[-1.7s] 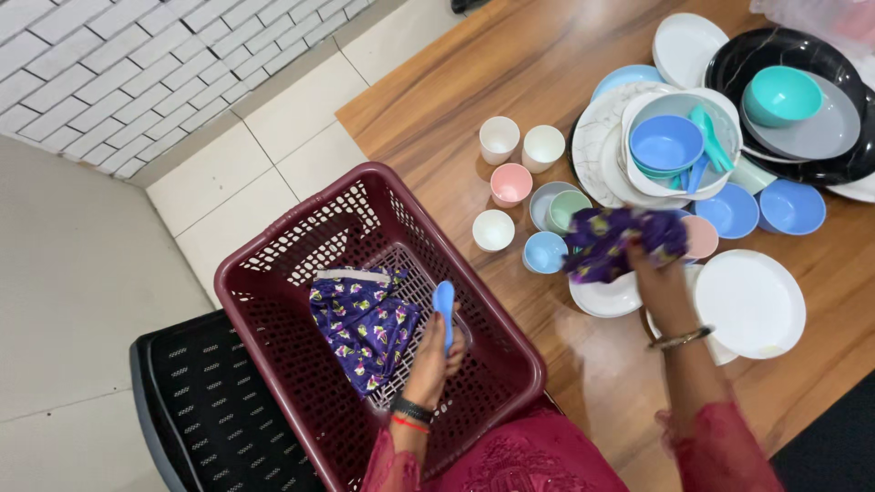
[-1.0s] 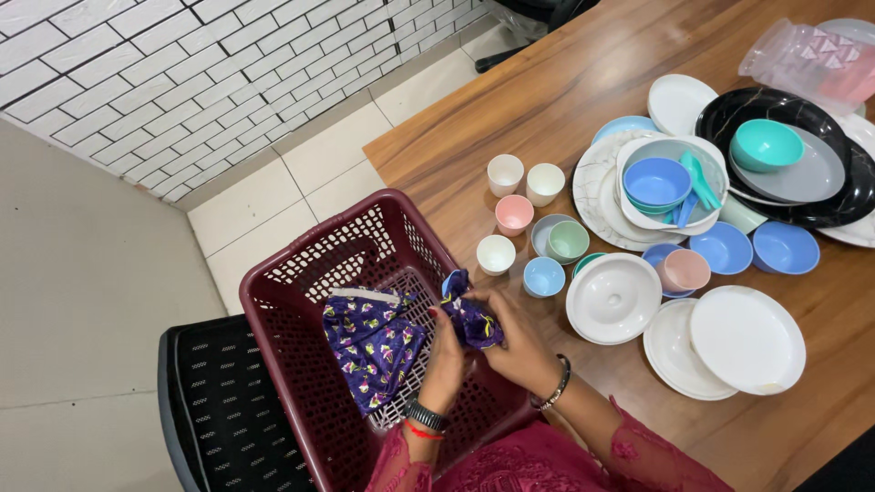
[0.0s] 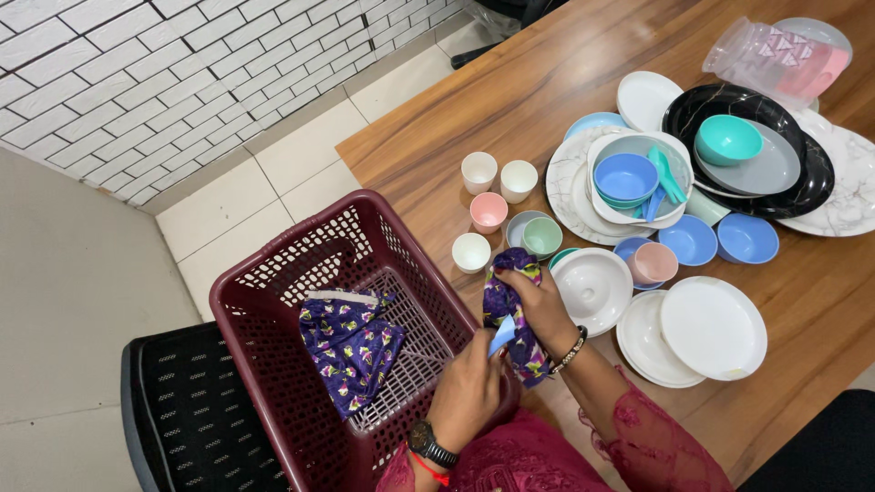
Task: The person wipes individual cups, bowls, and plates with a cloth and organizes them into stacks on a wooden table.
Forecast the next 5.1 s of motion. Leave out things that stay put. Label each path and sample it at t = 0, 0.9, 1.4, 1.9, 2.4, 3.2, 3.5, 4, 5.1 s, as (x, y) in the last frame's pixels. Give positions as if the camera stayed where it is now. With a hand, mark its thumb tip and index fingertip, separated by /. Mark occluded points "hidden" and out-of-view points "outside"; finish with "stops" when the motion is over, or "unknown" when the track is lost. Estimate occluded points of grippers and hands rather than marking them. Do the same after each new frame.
blue plastic soup spoon: (502, 335) (425, 308) (415, 293) (404, 297) (576, 242) (680, 190) stops
purple patterned wiping cloth: (515, 309) (523, 294) (464, 345) (481, 379) (578, 330) (484, 353) (408, 385) (356, 359) (356, 359)
left hand: (498, 355)/(493, 337) (419, 315)/(451, 315) (417, 310)/(451, 284) (396, 297)/(426, 284) (494, 327)/(507, 312) (460, 364)/(445, 337) (392, 375)/(390, 363) (444, 408)/(451, 396) outside/(572, 476)
right hand: (507, 271)/(499, 269) (530, 263)/(522, 278) (462, 362)/(440, 324) (475, 381)/(468, 357) (574, 288)/(579, 291) (478, 314)/(474, 315) (439, 379)/(445, 340) (508, 476)/(510, 452) outside

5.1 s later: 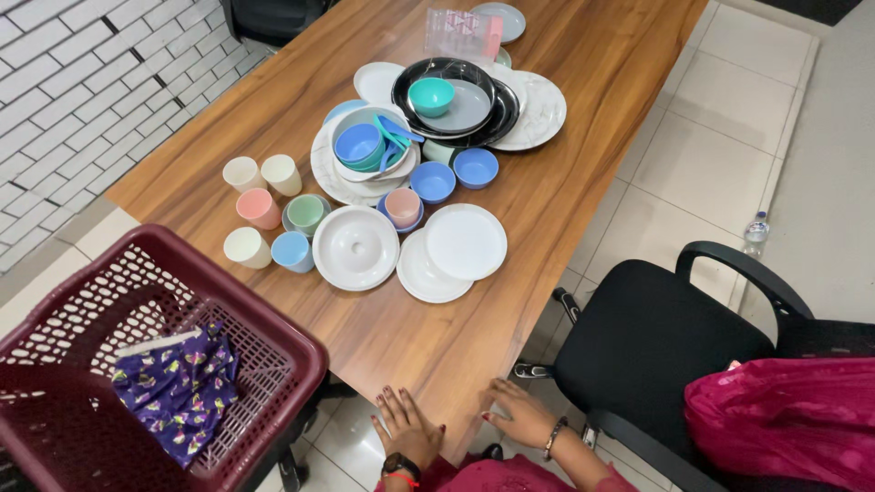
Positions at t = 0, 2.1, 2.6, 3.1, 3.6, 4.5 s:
clear pitcher with pink lid: (462, 34) (462, 34) (450, 51) (473, 29) outside outside
left hand: (444, 427)/(398, 390) (476, 327)/(438, 329) unknown
right hand: (488, 417)/(488, 390) (584, 137)/(604, 118) (494, 67)/(490, 68) (508, 30)/(507, 29) (638, 3)/outside outside

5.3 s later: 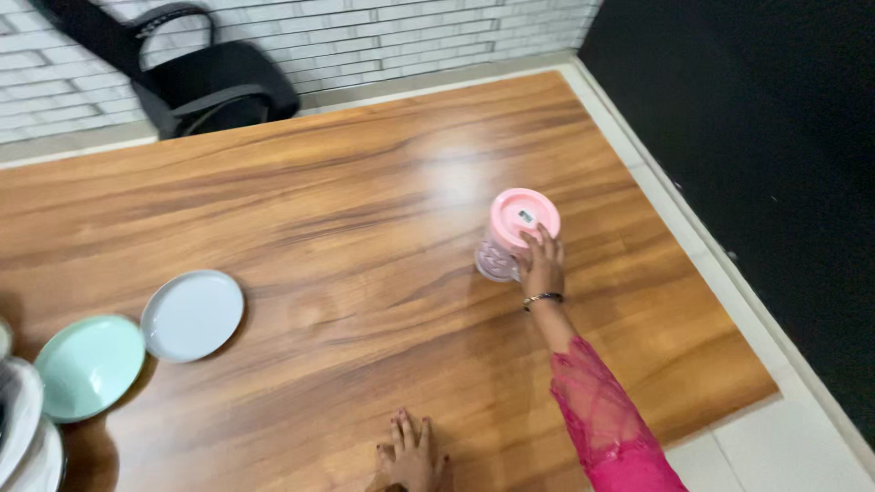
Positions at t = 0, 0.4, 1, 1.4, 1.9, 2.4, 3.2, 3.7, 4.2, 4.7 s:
clear pitcher with pink lid: (515, 235) (521, 186) (502, 179) stops
white marble-pattern plate: (36, 462) (36, 462) (36, 462) (36, 462) outside outside outside (286, 416) (536, 327) (594, 323)
black marble-pattern plate: hidden hidden hidden hidden hidden hidden outside outside (232, 480) (247, 469)
left hand: (446, 457)/(425, 417) (443, 487)/(430, 438) (390, 441)/(382, 425) outside outside outside outside outside outside outside
right hand: (515, 263)/(521, 239) (521, 206)/(526, 182) (472, 391)/(481, 350) (405, 436)/(424, 398) outside/(132, 474) (25, 450)/(69, 421) (196, 439)/(206, 424) (330, 406)/(335, 397) (548, 378)/(561, 375) (611, 368)/(620, 370)

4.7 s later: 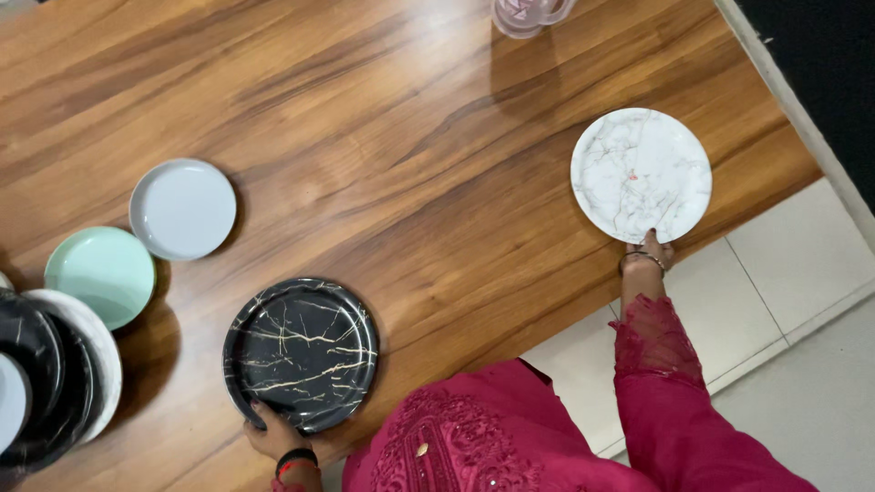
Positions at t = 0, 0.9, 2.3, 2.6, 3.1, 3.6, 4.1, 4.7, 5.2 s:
black marble-pattern plate: (301, 355) (222, 408) (209, 376) stops
white marble-pattern plate: (98, 364) (98, 364) (148, 299) (157, 274) outside outside outside outside outside
small plain white plate: outside outside outside outside outside outside outside outside (31, 487)
left hand: (255, 400)/(256, 404) (155, 468)/(148, 463) (4, 456)/outside (21, 454)/outside outside outside outside outside outside
right hand: (658, 223)/(667, 224) (249, 365)/(242, 343) (177, 306)/(185, 303) (202, 312)/(210, 307) (41, 473)/(52, 466) outside outside outside (47, 464)/(72, 449)

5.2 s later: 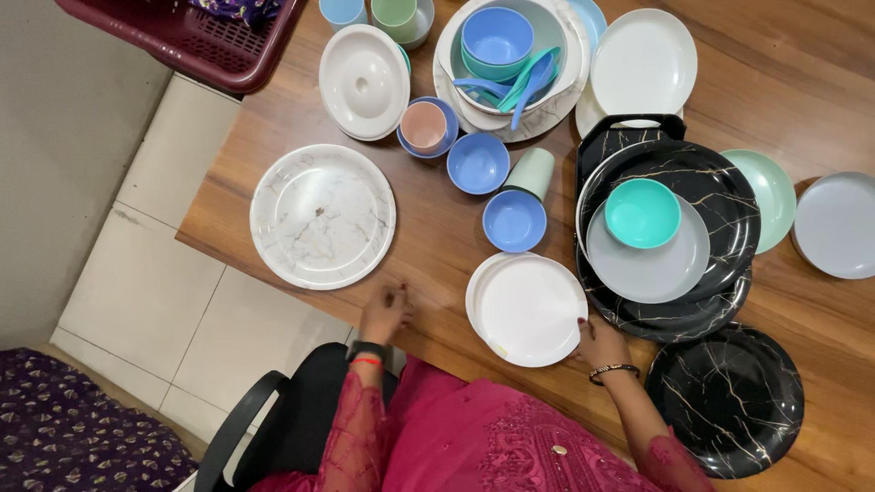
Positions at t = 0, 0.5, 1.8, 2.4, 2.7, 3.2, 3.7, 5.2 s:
blue plastic soup spoon: (532, 86) (532, 86) (537, 87) (546, 236) (578, 238) (632, 239) (571, 243) (571, 243)
small plain white plate: (532, 312) (673, 248) (696, 229) stops
white lid with leaf pattern: (483, 284) (517, 302) (516, 297) (516, 297) (516, 297) (516, 297) (516, 297) (615, 238)
white serving bowl with leaf pattern: (509, 57) (509, 57) (512, 44) (527, 193) (526, 216) (580, 210) (532, 193) (456, 163)
stack of small blue and teal bowls: (496, 42) (496, 42) (501, 33) (528, 175) (542, 203) (546, 214) (550, 224) (550, 224)
bunch of teal and blue spoons: (514, 89) (514, 89) (521, 83) (524, 229) (550, 249) (627, 262) (614, 275) (614, 275)
left hand: (402, 291)/(403, 294) (477, 299)/(464, 294) (453, 51)/(439, 45) (489, 161)/(494, 148) (521, 160)/(529, 156) (570, 182)/(572, 155) (491, 185)/(503, 151) (400, 173)/(404, 145)
right hand: (577, 323)/(580, 322) (688, 304)/(668, 304) (567, 68)/(581, 32) (577, 228)/(583, 206) (566, 261)/(560, 248) (565, 261)/(558, 260) (530, 255)/(528, 246) (684, 271)/(681, 260)

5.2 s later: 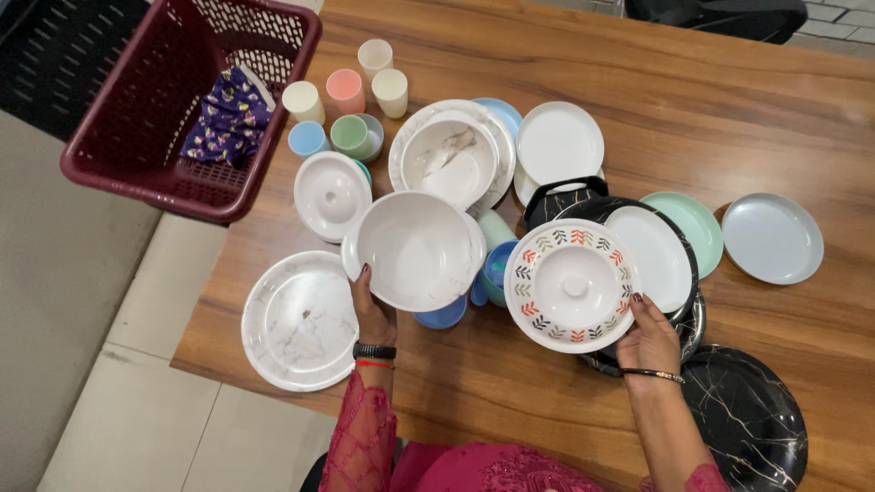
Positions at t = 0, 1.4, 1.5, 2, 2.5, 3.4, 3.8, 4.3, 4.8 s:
white lid with leaf pattern: (571, 286) (714, 363) (766, 384) outside outside outside outside outside outside
white serving bowl with leaf pattern: (414, 251) (730, 378) (791, 399) outside outside outside outside outside outside
left hand: (367, 270)/(367, 246) (690, 353)/(671, 323) (745, 367)/(721, 337) (863, 384)/(841, 369) (834, 343)/(810, 333) outside outside outside (755, 320)/(750, 282)
right hand: (632, 300)/(627, 291) (784, 364)/(774, 349) (839, 392)/(824, 377) outside outside outside outside outside (787, 341)/(790, 321)

